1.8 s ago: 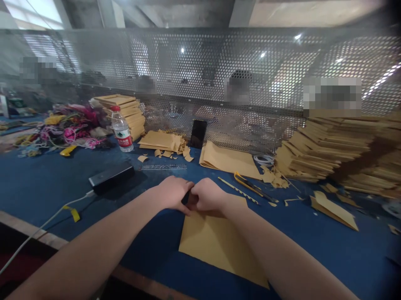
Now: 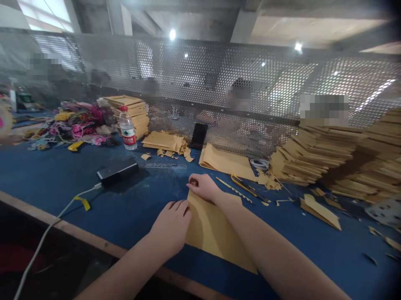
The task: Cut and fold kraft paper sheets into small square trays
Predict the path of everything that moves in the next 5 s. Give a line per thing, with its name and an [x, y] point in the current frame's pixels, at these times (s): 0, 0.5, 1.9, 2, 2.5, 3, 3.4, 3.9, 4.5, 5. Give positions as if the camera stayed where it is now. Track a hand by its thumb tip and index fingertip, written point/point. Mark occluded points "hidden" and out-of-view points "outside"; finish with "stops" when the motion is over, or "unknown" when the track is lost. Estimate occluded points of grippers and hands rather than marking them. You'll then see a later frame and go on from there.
kraft paper sheet: [213, 227] [207, 222] [214, 224] [214, 224] [215, 222] [218, 215] [215, 220] [214, 220] stops
clear plastic ruler: [166, 166] [165, 166] [211, 165] [227, 181] [201, 230] [186, 246] [167, 287] [226, 158] [203, 174] [204, 175]
left hand: [184, 226]/[191, 213] [186, 230]/[190, 216] [183, 225]/[188, 215] [182, 224]/[189, 215] [184, 190]/[191, 192] [192, 194]/[195, 187] [193, 192]/[196, 185] [193, 204]/[198, 183] [195, 204]/[198, 181] [195, 204]/[199, 180]
right hand: [187, 186]/[189, 182] [178, 168]/[179, 163] [195, 172]/[197, 167] [196, 182]/[198, 177] [190, 202]/[189, 194] [188, 213]/[187, 217] [171, 279]/[173, 276] [227, 177]/[226, 176] [223, 184]/[218, 177] [207, 196]/[214, 191]

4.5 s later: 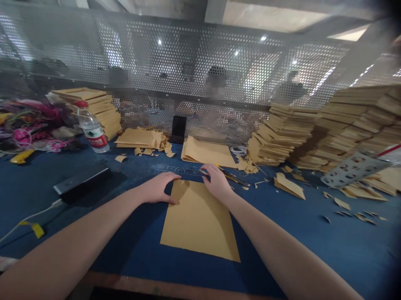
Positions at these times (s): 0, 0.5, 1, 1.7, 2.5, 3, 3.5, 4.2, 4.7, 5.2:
kraft paper sheet: [199, 217] [199, 217] [199, 217] [192, 211] [196, 218] stops
clear plastic ruler: [184, 170] [184, 170] [184, 170] [184, 170] [184, 170] [180, 169] [170, 164] [173, 207] stops
left hand: [178, 203]/[181, 176] [179, 202]/[181, 176] [177, 186]/[183, 170] [179, 181]/[174, 166] [174, 185]/[171, 174] [163, 173]/[165, 167] [150, 166]/[153, 165] [176, 192]/[180, 189] [169, 220]/[180, 182] [171, 221]/[179, 182]
right hand: [206, 176]/[200, 169] [190, 191]/[198, 185] [194, 185]/[197, 183] [200, 179]/[200, 174] [183, 232]/[174, 206] [185, 237]/[173, 213] [184, 236]/[173, 211] [185, 228]/[175, 211] [185, 228]/[176, 209] [186, 227]/[178, 207]

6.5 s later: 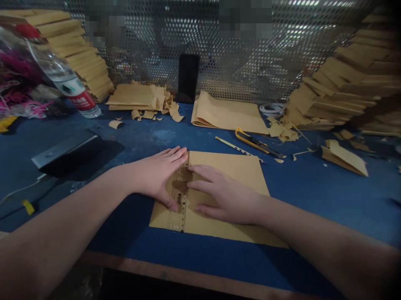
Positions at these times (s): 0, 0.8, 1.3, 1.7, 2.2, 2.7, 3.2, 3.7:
yellow and black utility knife: [259, 144] [259, 144] [254, 138] [288, 125] [197, 166] [195, 169] [189, 174] [188, 181]
right hand: [196, 209]/[187, 187] [204, 183]/[195, 169] [253, 140]/[256, 138] [247, 126]/[262, 123] [195, 163]/[196, 159] [195, 166]/[194, 162] [192, 170]/[193, 170] [196, 178]/[194, 180]

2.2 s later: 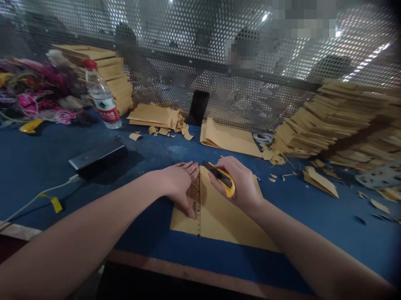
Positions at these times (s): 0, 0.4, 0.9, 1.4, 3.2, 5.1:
kraft paper sheet: [221, 207] [221, 207] [221, 207] [221, 207] [221, 207] [235, 207]
clear plastic ruler: [195, 200] [195, 200] [195, 201] [194, 202] [194, 200] [168, 170]
yellow and black utility knife: [220, 177] [217, 180] [210, 184] [208, 190] [234, 276] [242, 192]
left hand: [193, 218]/[199, 167] [194, 219]/[200, 166] [194, 219]/[200, 168] [192, 218]/[203, 169] [191, 216]/[199, 166] [178, 178]/[181, 153]
right hand: [213, 176]/[216, 172] [212, 178]/[213, 174] [208, 182]/[211, 181] [210, 189]/[211, 190] outside [231, 209]/[225, 188]

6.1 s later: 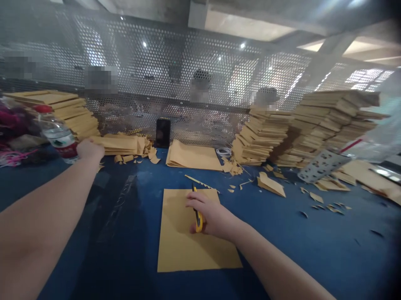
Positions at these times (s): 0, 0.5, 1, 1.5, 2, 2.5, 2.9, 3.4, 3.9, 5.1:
kraft paper sheet: [193, 228] [196, 228] [194, 227] [192, 226] [193, 225] [194, 222] [178, 237] [178, 243] [171, 239] [150, 255]
yellow and black utility knife: [197, 212] [199, 211] [204, 203] [205, 203] [204, 203] [205, 201] [207, 198] [210, 197] [209, 201] [206, 216]
narrow kraft paper strip: [103, 144] [115, 147] stops
left hand: [120, 148]/[121, 144] [166, 214]/[165, 192] [164, 254]/[167, 209] [161, 243]/[164, 225] [160, 279]/[167, 252] [157, 238]/[160, 246] [153, 202]/[155, 194] [153, 203]/[155, 199] [150, 198]/[153, 196] [155, 194]/[155, 188]
right hand: [191, 233]/[185, 207] [192, 229]/[185, 209] [195, 220]/[192, 201] [196, 218]/[193, 200] [195, 217]/[193, 200] [196, 215]/[194, 197] [195, 210]/[197, 194] [202, 197]/[202, 193] [201, 201]/[202, 200] [197, 217]/[196, 216]

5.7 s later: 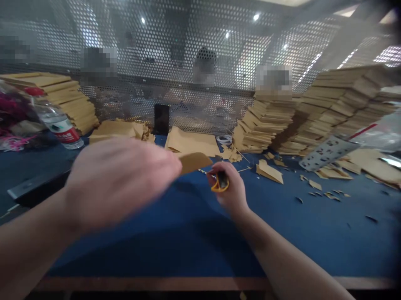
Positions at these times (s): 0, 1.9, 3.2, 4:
kraft paper sheet: [188, 162] [158, 211] stops
clear plastic ruler: hidden hidden [177, 214] [189, 207]

